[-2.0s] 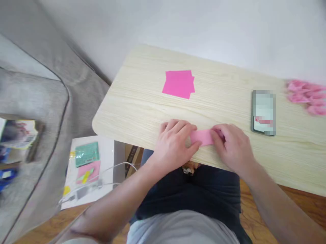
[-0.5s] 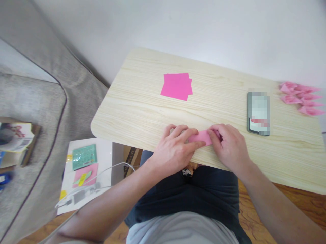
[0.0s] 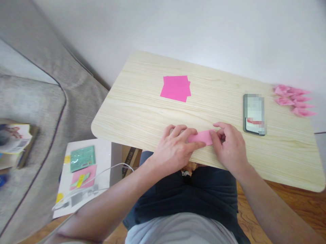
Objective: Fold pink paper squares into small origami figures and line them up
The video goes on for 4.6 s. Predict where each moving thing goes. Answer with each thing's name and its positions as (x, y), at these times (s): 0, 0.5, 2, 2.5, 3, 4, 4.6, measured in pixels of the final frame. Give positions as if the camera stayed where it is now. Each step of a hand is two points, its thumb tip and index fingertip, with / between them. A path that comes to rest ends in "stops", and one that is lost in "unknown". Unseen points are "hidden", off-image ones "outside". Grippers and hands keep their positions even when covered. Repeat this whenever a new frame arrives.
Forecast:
light pink folded paper: (202, 138) (204, 139) (219, 155) (219, 163) (230, 160) (242, 173) (241, 178)
left hand: (194, 149)/(205, 145) (194, 150)/(205, 147) (216, 142)/(209, 142) (218, 146)/(211, 147) (231, 158)/(220, 151) (241, 165)/(233, 151) (236, 162)/(226, 150)
right hand: (213, 133)/(214, 126) (219, 141)/(216, 134) (230, 155)/(224, 155) (226, 161)/(218, 158) (233, 153)/(227, 155) (249, 155)/(232, 153) (252, 155)/(231, 164)

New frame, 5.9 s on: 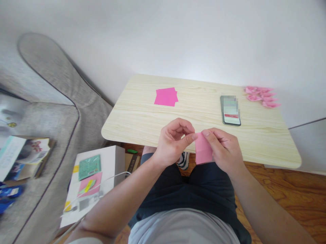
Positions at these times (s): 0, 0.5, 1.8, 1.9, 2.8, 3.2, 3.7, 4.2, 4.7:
light pink folded paper: (204, 147) (202, 145) (214, 135) (214, 132) (207, 120) (204, 119) (202, 115) (202, 114) (203, 117)
left hand: (201, 139)/(193, 132) (200, 136)/(191, 132) (212, 128)/(207, 136) (214, 128)/(208, 134) (206, 112)/(199, 123) (204, 111)/(197, 123) (201, 109)/(195, 119) (200, 108)/(195, 118) (198, 113)/(197, 112)
right hand: (205, 130)/(203, 142) (204, 138)/(208, 150) (220, 137)/(213, 150) (220, 134)/(214, 149) (213, 113)/(213, 126) (211, 116)/(207, 131) (206, 120)/(205, 136) (207, 122)/(207, 137) (211, 123)/(211, 122)

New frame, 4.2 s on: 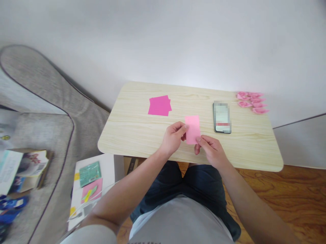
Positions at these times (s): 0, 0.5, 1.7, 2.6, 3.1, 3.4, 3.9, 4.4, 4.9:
light pink folded paper: (193, 129) (194, 132) (192, 140) stops
left hand: (190, 125)/(187, 133) (189, 130)/(187, 128) (187, 151)/(187, 152) (186, 142)/(185, 143) (186, 143)/(185, 144) (187, 146)/(187, 146) (191, 150)/(192, 152) (192, 145)/(190, 146) (191, 144)/(188, 145)
right hand: (198, 138)/(197, 151) (202, 136)/(202, 135) (194, 151)/(192, 148) (193, 143)/(194, 144) (192, 143)/(193, 143) (192, 147)/(193, 146) (198, 152)/(197, 150) (197, 146)/(199, 148) (197, 144)/(200, 148)

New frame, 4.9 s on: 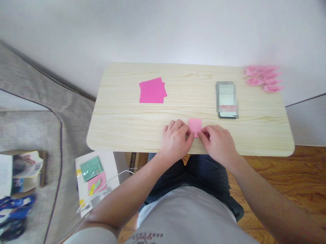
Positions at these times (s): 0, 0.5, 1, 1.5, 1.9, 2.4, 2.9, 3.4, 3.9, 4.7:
light pink folded paper: (195, 128) (195, 128) (195, 128) (195, 128) (193, 139) (193, 142) (193, 140) (193, 141) (192, 136) (191, 129)
left hand: (192, 134)/(189, 135) (193, 134)/(189, 135) (192, 133)/(189, 135) (191, 134)/(191, 130) (191, 153)/(193, 148) (190, 154)/(192, 152) (190, 148)/(190, 148) (191, 148)/(189, 149) (195, 146)/(193, 139) (188, 139)/(191, 139)
right hand: (199, 133)/(202, 137) (199, 137)/(203, 138) (206, 135)/(207, 136) (203, 136)/(201, 134) (200, 154)/(199, 148) (202, 153)/(199, 152) (201, 148)/(199, 146) (199, 150)/(199, 148) (201, 146)/(199, 144) (198, 142)/(195, 139)

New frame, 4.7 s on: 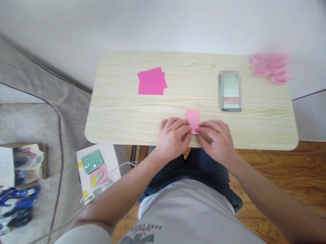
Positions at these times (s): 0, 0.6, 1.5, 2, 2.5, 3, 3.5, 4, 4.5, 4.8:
light pink folded paper: (193, 121) (192, 121) (192, 121) (193, 121) (193, 120) (193, 122) (195, 125) (196, 136) (195, 131) (195, 131)
left hand: (189, 132)/(192, 132) (189, 131)/(189, 132) (189, 131)/(188, 132) (189, 130)/(191, 131) (187, 131)/(191, 129) (187, 132)/(192, 130) (185, 137)/(189, 137) (180, 134)/(185, 136) (179, 118)/(190, 116) (186, 141)/(193, 134)
right hand: (200, 135)/(196, 132) (199, 131)/(200, 130) (197, 129)/(201, 131) (199, 130)/(201, 128) (196, 131)/(201, 129) (201, 132)/(200, 130) (198, 140)/(195, 140) (204, 139)/(200, 130) (195, 142)/(194, 132) (198, 144)/(194, 129)

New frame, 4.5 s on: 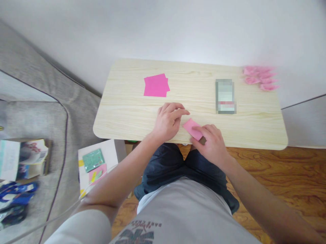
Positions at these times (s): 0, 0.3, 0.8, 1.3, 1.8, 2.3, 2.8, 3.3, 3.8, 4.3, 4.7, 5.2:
left hand: (179, 116)/(189, 115) (185, 137)/(191, 131) (184, 134)/(187, 134) (186, 132)/(186, 133) (187, 132)/(185, 133) (186, 134)/(185, 133) (186, 135)/(186, 134) (186, 131)/(185, 133) (189, 131)/(188, 129) (189, 131)/(187, 128) (189, 131)/(186, 128) (185, 131)/(186, 128)
right hand: (193, 139)/(193, 130) (196, 141)/(192, 127) (196, 137)/(193, 135) (195, 133)/(195, 134) (193, 133)/(196, 134) (195, 132)/(196, 132) (195, 137)/(195, 136) (194, 132)/(197, 134) (195, 131)/(197, 133) (195, 131)/(197, 133) (194, 131)/(197, 133) (198, 131)/(201, 130)

